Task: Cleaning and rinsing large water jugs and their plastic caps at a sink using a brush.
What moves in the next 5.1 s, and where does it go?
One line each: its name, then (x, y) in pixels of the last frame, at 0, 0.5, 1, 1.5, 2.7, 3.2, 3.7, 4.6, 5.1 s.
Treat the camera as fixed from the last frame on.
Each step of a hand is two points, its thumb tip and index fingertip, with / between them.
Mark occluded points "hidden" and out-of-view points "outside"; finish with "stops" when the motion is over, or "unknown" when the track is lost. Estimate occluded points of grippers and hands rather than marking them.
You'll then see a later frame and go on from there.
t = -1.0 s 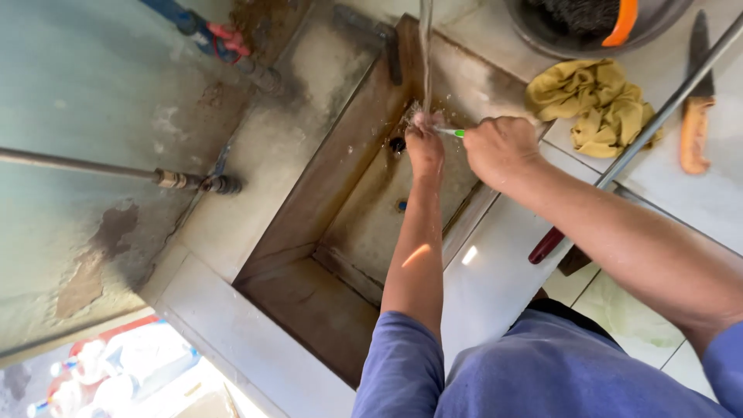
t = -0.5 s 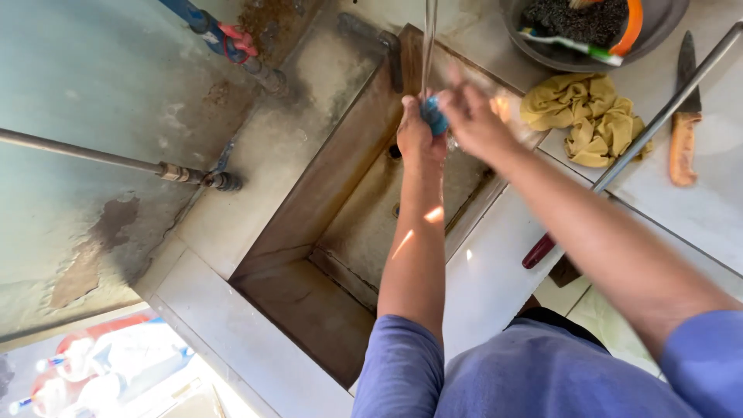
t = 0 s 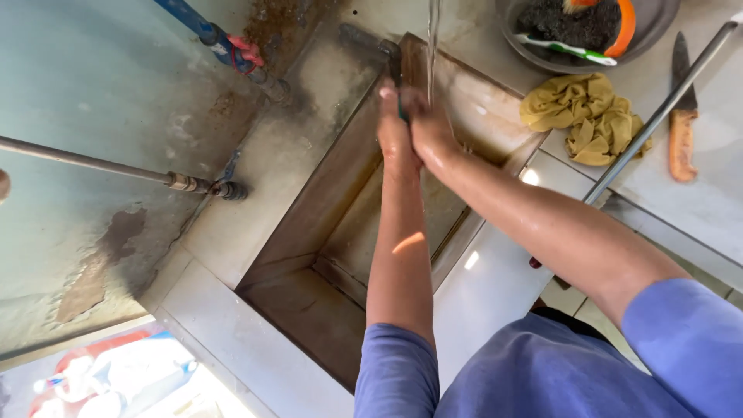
teal plastic jug cap: (403, 108) (424, 144) (416, 144) (423, 138) (422, 147) (436, 141) (430, 153) hidden hidden
left hand: (387, 93)/(397, 81) (415, 145)/(426, 133) (398, 132)/(419, 116) (404, 133)/(407, 119) (404, 132)/(415, 118) (431, 132)/(431, 119) (402, 168)/(392, 144) unknown
right hand: (409, 99)/(395, 96) (430, 148)/(418, 140) (441, 148)/(416, 141) (411, 136)/(412, 128) (425, 136)/(418, 127) (437, 118)/(434, 123) (434, 159)/(432, 143) unknown

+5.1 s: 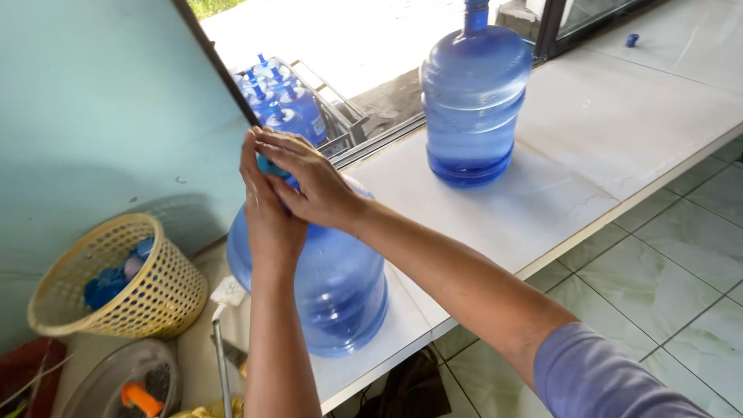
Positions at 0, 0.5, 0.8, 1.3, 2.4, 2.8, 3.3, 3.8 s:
teal plastic jug cap: (273, 164) (609, 43) outside outside outside outside stops
large translucent blue water jug: (319, 273) (519, 195) (647, 112) (700, 51) outside outside stops
left hand: (299, 178)/(246, 139) (565, 103)/(561, 39) (702, 12)/outside outside outside outside outside outside
right hand: (274, 179)/(256, 150) (586, 94)/(607, 30) (690, 102)/(728, 51) (735, 20)/outside outside outside outside outside

